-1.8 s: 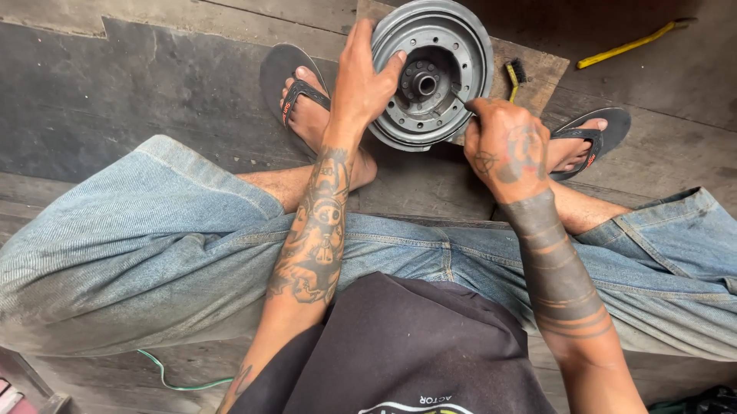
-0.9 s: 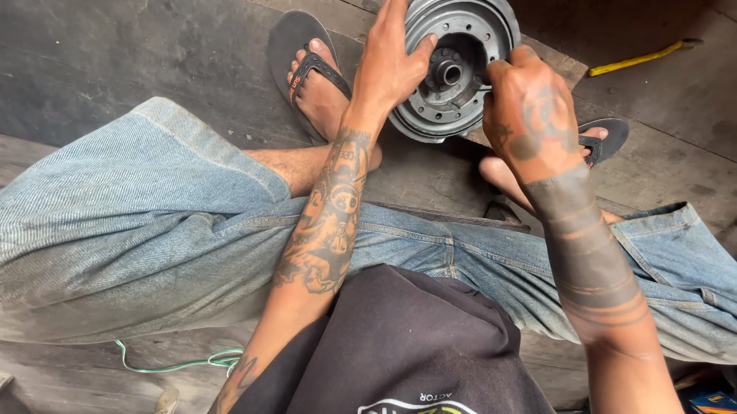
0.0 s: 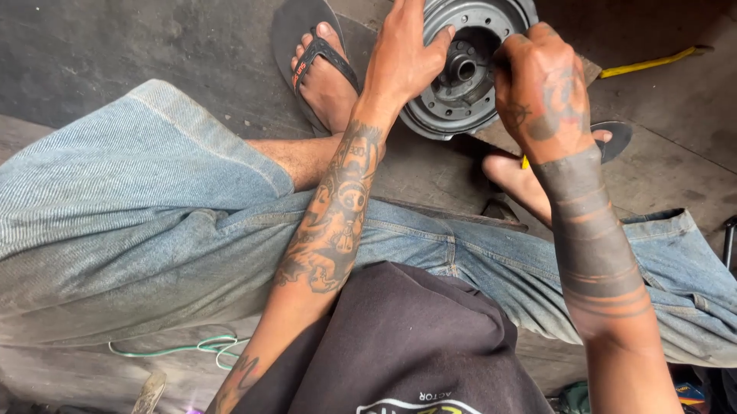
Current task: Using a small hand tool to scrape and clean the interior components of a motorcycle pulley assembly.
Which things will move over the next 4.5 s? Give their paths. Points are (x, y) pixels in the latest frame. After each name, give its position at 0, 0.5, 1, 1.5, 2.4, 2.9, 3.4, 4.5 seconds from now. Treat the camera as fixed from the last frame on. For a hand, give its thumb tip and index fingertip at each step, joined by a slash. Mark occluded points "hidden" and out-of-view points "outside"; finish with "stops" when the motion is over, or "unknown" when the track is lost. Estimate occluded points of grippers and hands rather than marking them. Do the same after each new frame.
small black-handled screwdriver: (499, 62) (512, 63) (514, 75) (514, 97) (526, 79) (528, 76) (511, 67) (531, 91)
left hand: (446, 32)/outside (445, 29)/outside (443, 31)/outside (441, 31)/(425, 1) (443, 32)/(427, 7) (442, 31)/(428, 9) (443, 32)/(426, 7) (443, 32)/(428, 1)
right hand: (506, 66)/(507, 63) (519, 83)/(513, 54) (528, 91)/(523, 71) (516, 125)/(515, 98) (521, 88)/(522, 70) (529, 86)/(529, 71) (514, 79)/(513, 63) (546, 103)/(543, 83)

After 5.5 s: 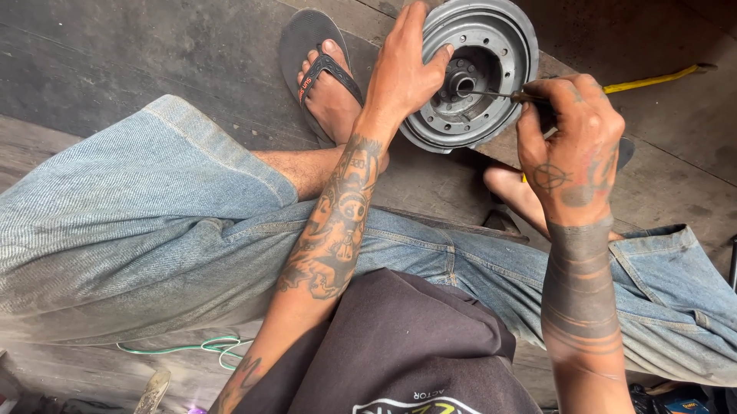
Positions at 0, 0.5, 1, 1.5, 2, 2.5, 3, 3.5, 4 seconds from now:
small black-handled screwdriver: (522, 97) (512, 98) (486, 108) (494, 97) (501, 104) (531, 106) (533, 100) (555, 98) (542, 107)
left hand: (444, 49)/(432, 13) (442, 49)/(432, 13) (442, 50)/(433, 5) (445, 48)/(435, 20) (445, 50)/(433, 21) (446, 51)/(434, 21) (445, 50)/(437, 14) (448, 62)/(435, 5) (431, 69)/(426, 3)
right hand: (530, 106)/(530, 89) (515, 108)/(515, 93) (486, 120)/(486, 101) (493, 105)/(494, 84) (498, 117)/(503, 96) (533, 118)/(547, 91) (532, 109)/(547, 83) (553, 105)/(568, 86) (536, 117)/(549, 99)

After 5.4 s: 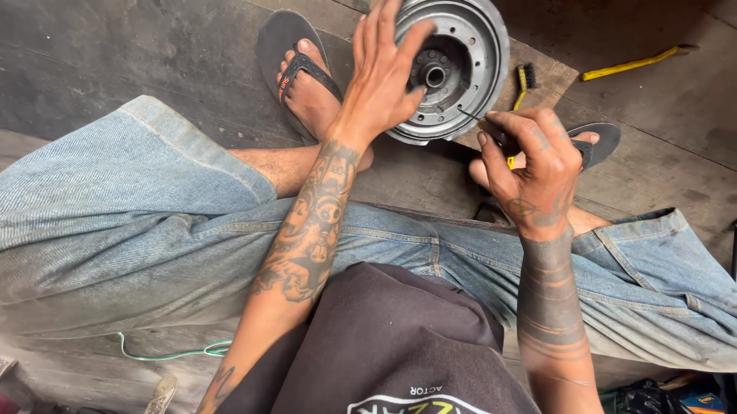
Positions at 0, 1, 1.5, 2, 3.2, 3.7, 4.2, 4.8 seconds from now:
round gray metal pulley: (439, 68) (439, 71) (452, 100) (467, 103) (482, 180) (515, 154) (525, 132) (533, 140)
small black-handled screwdriver: (489, 127) (524, 123) (482, 124) (466, 165) (522, 233) (537, 175) (523, 143) (514, 161)
left hand: (419, 87)/(429, 26) (422, 91)/(424, 67) (433, 59)/(419, 3) (437, 92)/(429, 52) (474, 163)/(523, 114) (484, 130)/(539, 79) (513, 100)/(562, 61) (535, 99)/(565, 80)
right hand: (484, 137)/(491, 116) (516, 130)/(529, 111) (491, 130)/(494, 118) (473, 174)/(478, 170) (519, 255)/(523, 223) (541, 208)/(540, 171) (527, 181)/(525, 147) (522, 192)/(516, 156)

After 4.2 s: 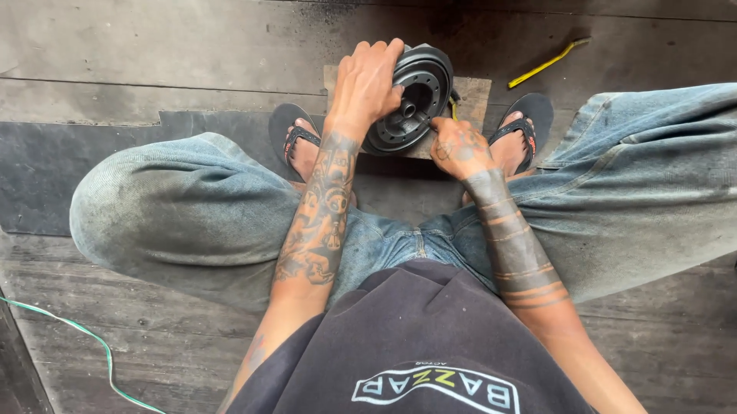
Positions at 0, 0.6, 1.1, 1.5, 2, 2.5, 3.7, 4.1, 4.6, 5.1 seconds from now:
small black-handled screwdriver: (428, 121) (421, 127) (425, 133) (419, 133) (429, 93) (404, 129) (423, 130) (434, 116) (425, 113) (430, 117)
left hand: (393, 89)/(395, 56) (397, 79)/(399, 61) (394, 76)/(393, 60) (391, 69)/(392, 59) (390, 71)/(391, 58) (388, 70)/(390, 58) (384, 73)/(387, 59) (386, 70)/(387, 58) (386, 71)/(388, 59) (378, 75)/(381, 60)
right hand: (443, 140)/(436, 126) (435, 140)/(424, 126) (431, 139)/(422, 137) (419, 140)/(413, 137) (430, 103)/(426, 80) (407, 138)/(400, 129) (429, 138)/(423, 125) (443, 127)/(435, 113) (436, 127)/(431, 118) (437, 127)/(434, 119)

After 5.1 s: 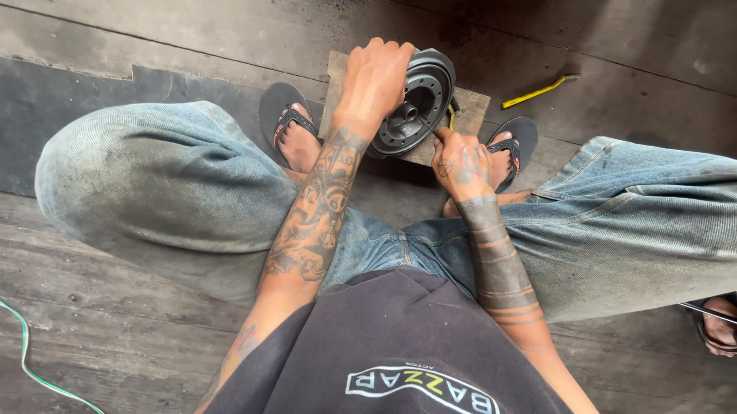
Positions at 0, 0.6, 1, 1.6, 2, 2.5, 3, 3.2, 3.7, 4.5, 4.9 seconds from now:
small black-handled screwdriver: (436, 133) (430, 126) (430, 124) (432, 127) (439, 127) (434, 132) (424, 124) (426, 124) (424, 125) (429, 112) (426, 111)
left hand: (392, 79)/(400, 64) (394, 85)/(403, 63) (393, 82)/(401, 60) (391, 85)/(399, 63) (386, 81)/(392, 66) (387, 85)/(394, 63) (384, 82)/(392, 64) (385, 88)/(392, 65) (380, 85)/(388, 67) (378, 90)/(383, 71) (378, 91)/(383, 71)
right hand: (442, 145)/(439, 136) (439, 135)/(434, 129) (439, 137)/(434, 127) (440, 138)/(434, 126) (447, 139)/(445, 130) (441, 146)/(436, 135) (433, 139)/(429, 125) (435, 138)/(430, 127) (437, 138)/(430, 126) (439, 130)/(434, 110) (438, 126)/(434, 114)

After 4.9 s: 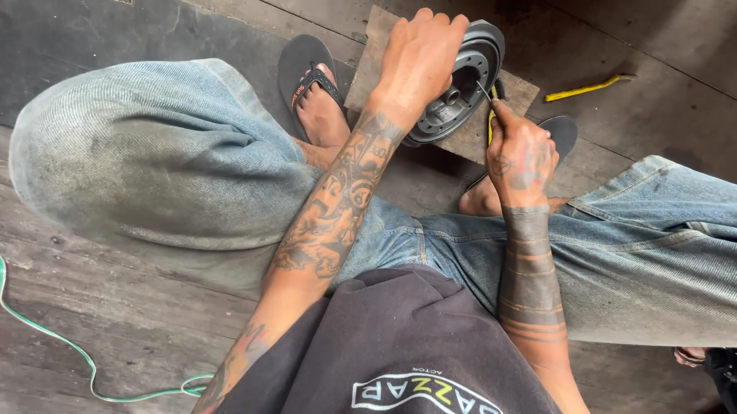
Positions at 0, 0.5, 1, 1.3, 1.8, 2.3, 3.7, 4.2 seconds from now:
round gray metal pulley: (456, 85) (457, 88) (456, 90) (455, 89) (456, 88) (448, 90) (441, 103) (465, 93)
small black-handled screwdriver: (491, 101) (502, 95) (487, 102) (498, 96) (481, 97) (565, 73) (473, 100) (461, 122)
left hand: (435, 58)/(449, 35) (437, 70)/(452, 41) (435, 64)/(449, 44) (435, 61)/(448, 42) (434, 66)/(451, 44) (427, 58)/(438, 42) (399, 74)/(397, 47) (427, 76)/(416, 38)
right hand: (500, 123)/(498, 106) (516, 117)/(514, 100) (493, 120)/(493, 103) (509, 116)/(508, 100) (488, 114)/(484, 98) (558, 106)/(567, 75) (477, 121)/(475, 100) (468, 140)/(463, 143)

